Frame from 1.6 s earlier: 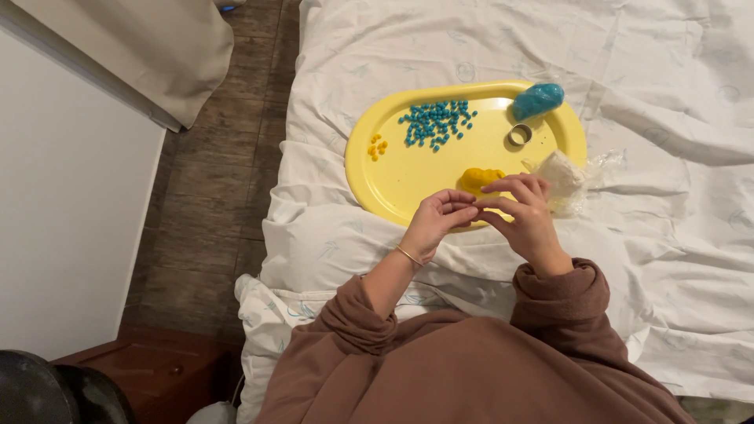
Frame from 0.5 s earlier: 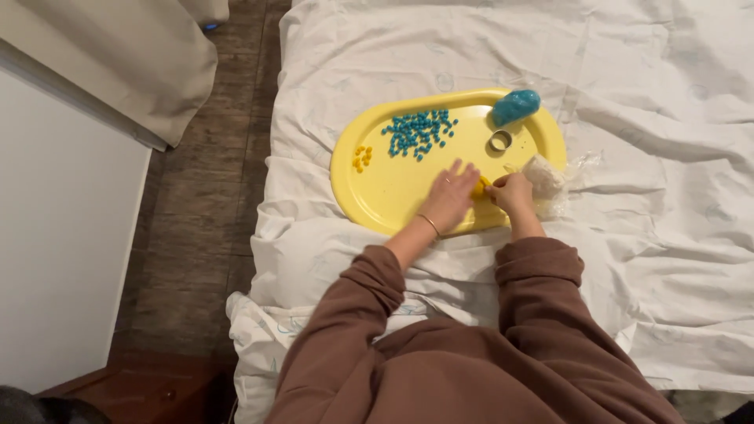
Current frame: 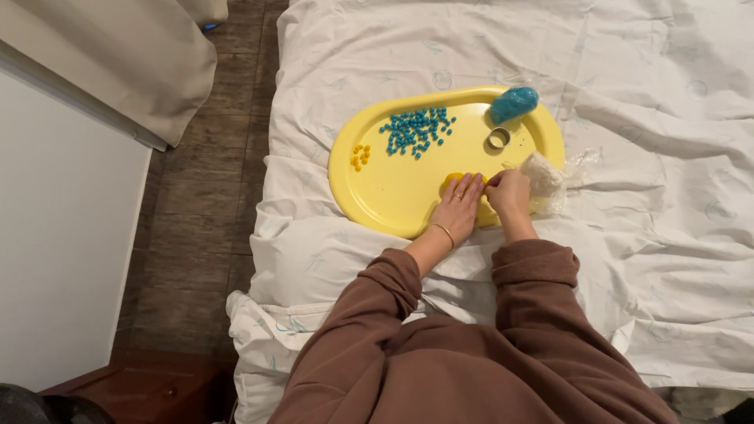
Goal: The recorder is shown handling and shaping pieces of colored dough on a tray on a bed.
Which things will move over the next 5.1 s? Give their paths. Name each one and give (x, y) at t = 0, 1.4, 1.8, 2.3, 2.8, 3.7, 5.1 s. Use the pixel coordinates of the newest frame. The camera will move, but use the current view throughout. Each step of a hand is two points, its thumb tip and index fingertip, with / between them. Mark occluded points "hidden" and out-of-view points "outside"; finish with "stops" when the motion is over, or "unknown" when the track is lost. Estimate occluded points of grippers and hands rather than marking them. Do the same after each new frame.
small yellow dough ball: hidden hidden hidden hidden (447, 204) (434, 190) (441, 175)
left hand: (471, 207)/(480, 181) (422, 183)/(442, 136) (444, 283)/(458, 175) (425, 185)/(490, 145) (391, 166)/(462, 141) (409, 180)/(430, 178) (433, 175)/(437, 167)
right hand: (488, 186)/(491, 183) (429, 256)/(422, 165) (460, 275)/(469, 169) (450, 258)/(461, 166) (516, 157)/(551, 104) (454, 185)/(444, 176) (441, 185)/(468, 153)

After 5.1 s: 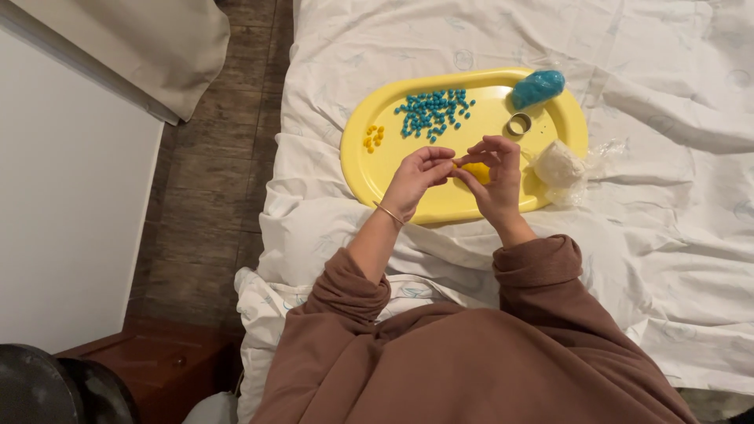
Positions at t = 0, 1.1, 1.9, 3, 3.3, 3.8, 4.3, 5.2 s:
left hand: (448, 162)/(452, 154) (434, 155)/(441, 152) (454, 193)/(492, 170) (344, 118)/(370, 117) (446, 157)/(445, 148) (494, 205)/(493, 160) (495, 199)/(491, 160) (393, 148)/(459, 116)
right hand: (455, 172)/(485, 140) (476, 176)/(475, 165) (519, 179)/(533, 114) (494, 134)/(515, 100) (505, 173)/(512, 162) (497, 165)/(502, 161) (499, 168)/(501, 164) (457, 244)/(450, 209)

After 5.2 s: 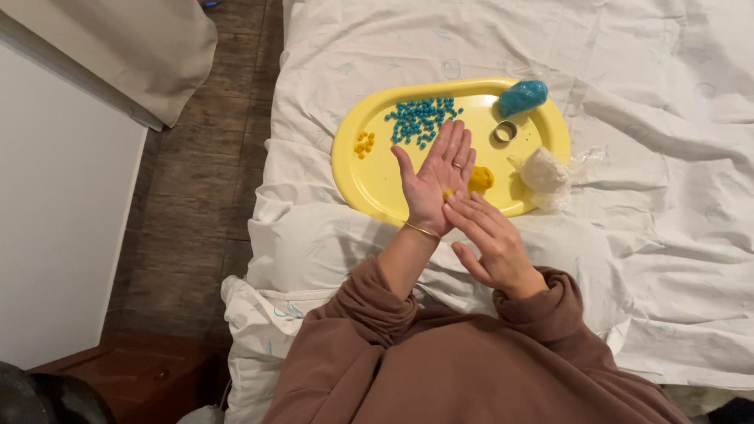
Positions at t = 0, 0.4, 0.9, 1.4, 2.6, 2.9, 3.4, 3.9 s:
left hand: (390, 148)/(453, 119) (389, 143)/(463, 115) (394, 143)/(466, 112) (403, 147)/(477, 119) (388, 149)/(436, 112) (387, 156)/(439, 114) (389, 155)/(449, 117) (383, 144)/(447, 107)
right hand: (454, 243)/(447, 208) (471, 216)/(475, 208) (465, 208)/(460, 197) (452, 200)/(465, 194) (447, 261)/(450, 186) (451, 267)/(447, 188) (453, 244)/(442, 176) (455, 260)/(434, 203)

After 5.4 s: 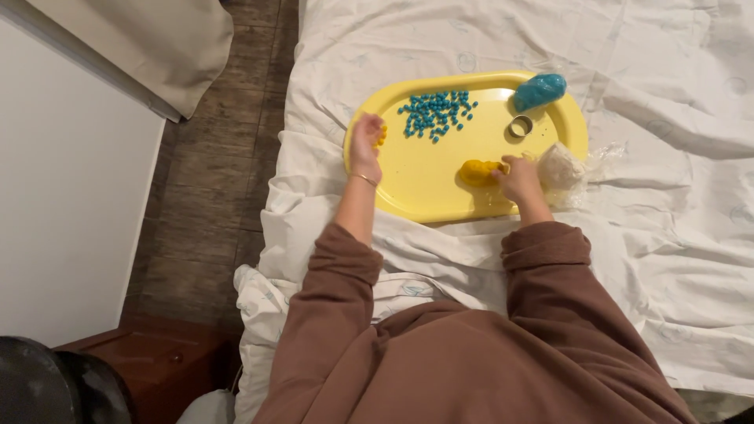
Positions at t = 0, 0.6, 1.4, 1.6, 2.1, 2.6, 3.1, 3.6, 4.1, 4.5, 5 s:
small yellow dough ball: hidden hidden (494, 157) (494, 163) (496, 160) (452, 177) (445, 187) (449, 189) (452, 191) (455, 193) (459, 196)
left hand: (362, 115)/(377, 116) (486, 210)/(491, 174) (451, 159)/(457, 144) (447, 161)/(453, 146) (457, 161)/(466, 149) (410, 148)/(453, 132) (398, 140)/(452, 118) (402, 139)/(464, 116) (411, 140)/(478, 118) (409, 141)/(474, 113) (415, 142)/(489, 118)
right hand: (494, 171)/(503, 157) (499, 180)/(507, 179) (508, 172)/(497, 157) (515, 154)/(497, 159) (510, 156)/(499, 155) (493, 180)/(466, 161) (497, 212)/(489, 164) (527, 206)/(472, 176) (476, 232)/(456, 187) (467, 247)/(453, 197) (481, 237)/(462, 190)

